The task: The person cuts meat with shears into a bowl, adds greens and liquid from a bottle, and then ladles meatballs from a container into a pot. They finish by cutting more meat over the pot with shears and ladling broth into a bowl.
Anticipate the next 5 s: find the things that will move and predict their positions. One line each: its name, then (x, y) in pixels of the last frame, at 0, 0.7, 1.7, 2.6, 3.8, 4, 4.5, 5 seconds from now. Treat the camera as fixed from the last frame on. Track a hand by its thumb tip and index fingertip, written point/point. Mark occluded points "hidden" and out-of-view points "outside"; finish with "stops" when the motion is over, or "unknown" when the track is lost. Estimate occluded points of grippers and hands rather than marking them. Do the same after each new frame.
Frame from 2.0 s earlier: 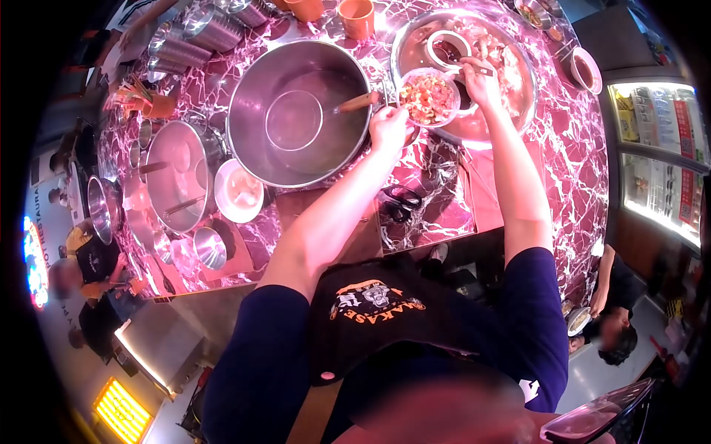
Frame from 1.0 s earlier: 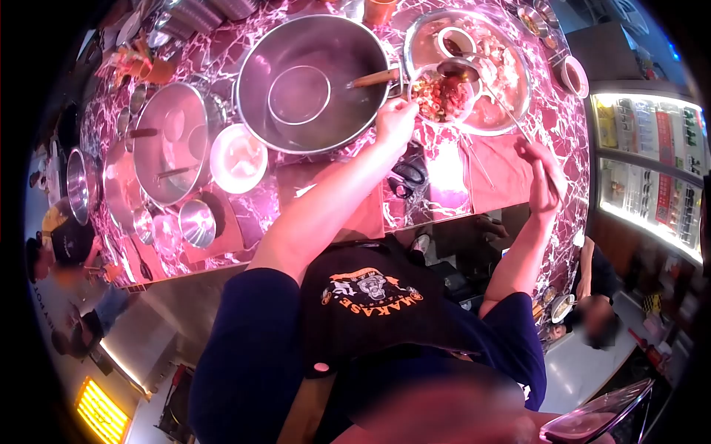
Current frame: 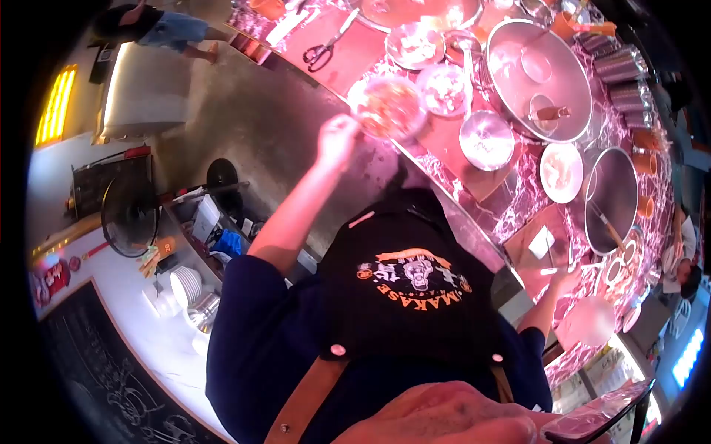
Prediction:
clear bowl of chopped meat and greens: (388, 108) (322, 24) hidden (288, 40) hidden hidden (336, 22) outside
clear plastic lid: hidden hidden hidden (152, 194) hidden hidden (328, 17) outside
left hand: (360, 122)/(362, 127) (333, 56)/(332, 60) (190, 323)/(191, 325) (158, 193)/(153, 193) (347, 51)/(367, 30) (344, 52)/(365, 30) (267, 36)/(273, 32) (232, 50)/(236, 49)
right hand: (568, 267)/(578, 261) (410, 133)/(410, 129) (254, 140)/(257, 140) (225, 136)/(229, 134) (367, 47)/(378, 48) (368, 53)/(375, 56) (349, 31)/(358, 28) outside

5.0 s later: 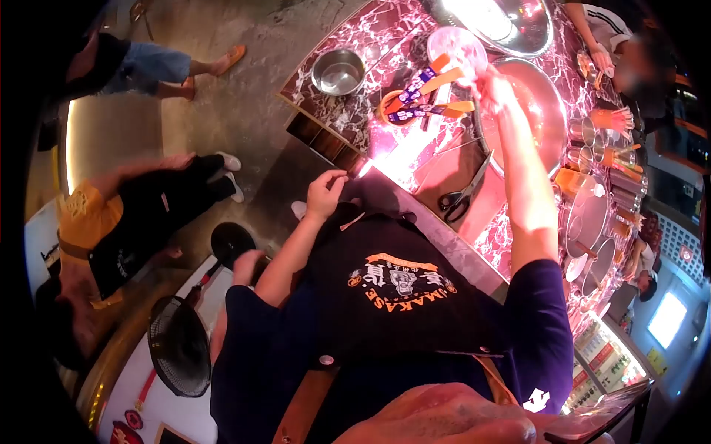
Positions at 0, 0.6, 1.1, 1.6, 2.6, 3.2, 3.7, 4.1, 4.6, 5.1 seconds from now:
clear bowl of chopped meat and greens: (457, 55) (440, 38) stops
clear plastic lid: (457, 53) (440, 37) stops
left hand: (342, 179)/(344, 173) (338, 174)/(339, 170) (379, 175)/(382, 170) (414, 222)/(415, 215) (434, 81)/(428, 71) (412, 72)/(417, 68) (414, 79)/(421, 67) (389, 76)/(381, 55) (390, 191)/(390, 184) (421, 206)/(423, 196)
right hand: (479, 67)/(471, 64) (484, 72)/(480, 68) (469, 233)/(467, 228) (475, 257)/(474, 250) (407, 286)/(406, 284) (412, 278)/(412, 275) (409, 277)/(409, 275) (408, 278)/(408, 276) (415, 275)/(415, 271) (415, 287)/(415, 284)

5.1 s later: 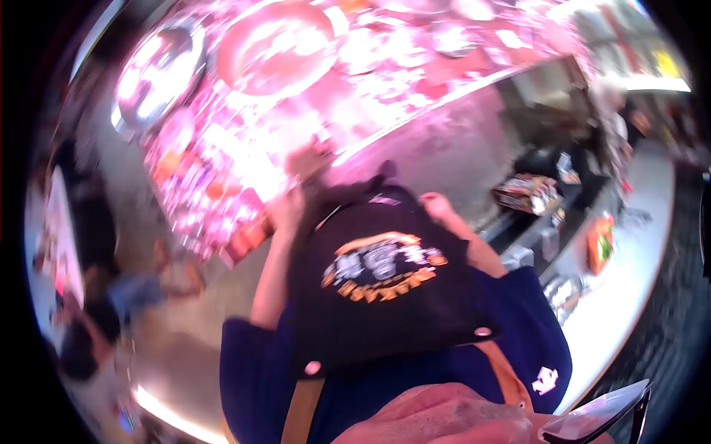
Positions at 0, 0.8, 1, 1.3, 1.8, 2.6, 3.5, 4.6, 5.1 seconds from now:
black-handled kitchen shears: hidden (326, 119) (319, 123) (334, 111) (476, 84) (559, 101) (544, 54) (539, 58) (546, 60)
clear bowl of meat pieces: (408, 47) (408, 47) (408, 47) (408, 47) (408, 47) (483, 69) (489, 36) stops
left hand: (299, 184)/(293, 178) (308, 123)/(299, 122) (269, 112)/(260, 112) (267, 108)/(259, 107) (362, 69)/(374, 67) (481, 87)/(479, 87) (486, 49)/(488, 53) (471, 68)/(470, 68) (458, 61)/(456, 62)
right hand: (420, 199)/(418, 198) (342, 128)/(339, 122) (335, 134)/(340, 123) (360, 122)/(350, 106) (489, 105)/(488, 87) (559, 113)/(561, 106) (548, 60)/(544, 52) (540, 63)/(537, 55) (550, 67)/(546, 55)

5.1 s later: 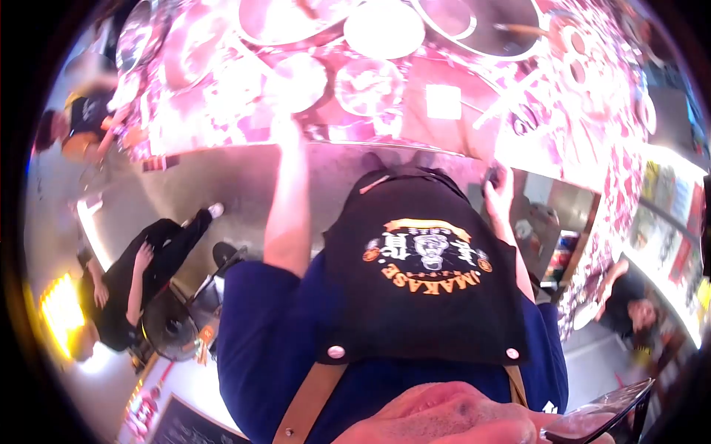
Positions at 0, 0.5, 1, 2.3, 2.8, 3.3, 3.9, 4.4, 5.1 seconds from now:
black-handled kitchen shears: (493, 166) (510, 175) (560, 159) (411, 99) (420, 97) (417, 67) (504, 158) (531, 167) (544, 158)
empty steel bowl: (298, 81) (486, 132) (552, 134) (559, 108) stops
clear bowl of meat pieces: (238, 80) (238, 80) (238, 80) (238, 80) (238, 80) (238, 80) (241, 81) (402, 100) (434, 68)
thin metal pick: hidden hidden hidden (334, 95) (334, 97) hidden hidden hidden (414, 136)
left hand: (287, 110)/(291, 109) (455, 137)/(454, 137) (454, 130)/(454, 126) (321, 100)/(328, 95) (324, 106)/(329, 97) (342, 72)/(346, 66) (237, 101)/(239, 104) (382, 122)/(382, 124) (421, 140)/(427, 144)
right hand: (486, 180)/(499, 159) (515, 174)/(523, 163) (556, 154)/(560, 153) (433, 112)/(429, 96) (444, 131)/(438, 97) (442, 93)/(439, 63) (496, 170)/(507, 147) (521, 174)/(534, 156) (540, 172)/(546, 150)

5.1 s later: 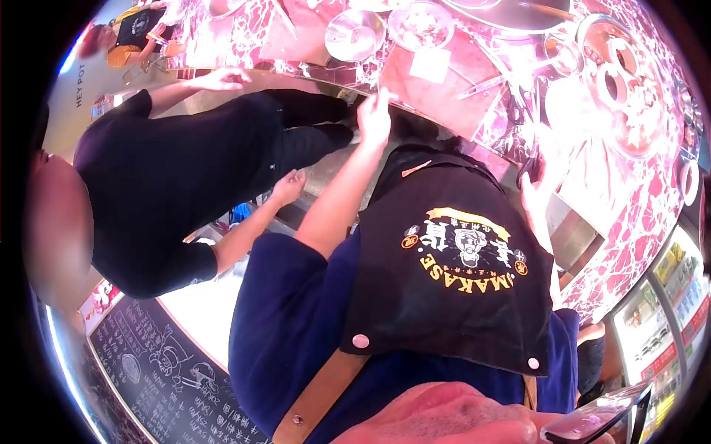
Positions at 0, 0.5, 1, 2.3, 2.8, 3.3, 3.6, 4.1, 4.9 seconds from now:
black-handled kitchen shears: (533, 155) (504, 128) (501, 133) (456, 32) (461, 34) (450, 39) (446, 22) outside (438, 48)
thin metal pick: (379, 87) (377, 103) (366, 94) (365, 23) (368, 10) (363, 5) (359, 2) outside hidden
left hand: (383, 91)/(394, 98) (371, 119)/(378, 115) (361, 111)/(365, 104) (372, 28)/(375, 26) (358, 18)/(363, 18) (372, 27)/(377, 25) (349, 20)/(358, 14) (341, 5)/outside (337, 30)/(341, 22)
right hand: (523, 169)/(540, 148) (505, 144)/(511, 114) (505, 154)/(511, 125) (487, 47)/(469, 27) (494, 51)/(481, 30) (477, 57)/(465, 37) (474, 51)/(460, 23) (454, 9)/outside (450, 61)/(440, 40)

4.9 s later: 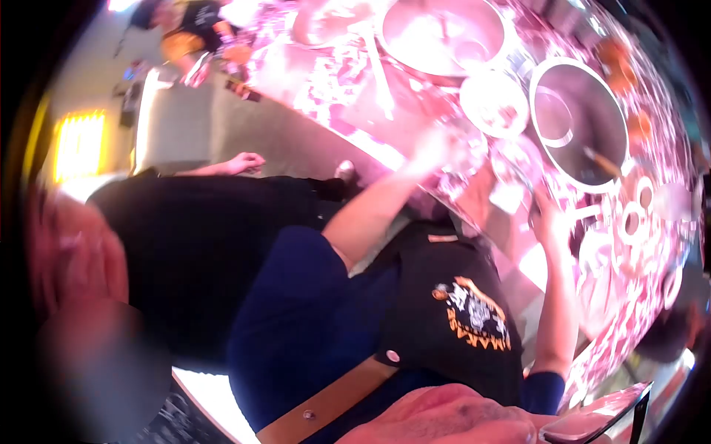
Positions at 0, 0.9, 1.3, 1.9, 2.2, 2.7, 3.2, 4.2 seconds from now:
black-handled kitchen shears: (531, 195) (544, 183) (552, 184) (542, 144) (523, 132) (544, 170) (547, 194) (545, 168)
left hand: (456, 144)/(459, 135) (482, 150)/(486, 146) (479, 146)/(485, 141) (470, 137)/(474, 132) (463, 148)/(463, 142) (460, 143)/(463, 137) (505, 128)/(507, 126) (463, 127)/(464, 121)
right hand: (537, 210)/(534, 188) (556, 211)/(555, 193) (560, 221)/(558, 192) (559, 171)/(558, 164) (537, 147)/(537, 144) (554, 187)/(553, 178) (550, 209)/(554, 189) (556, 202)/(560, 177)

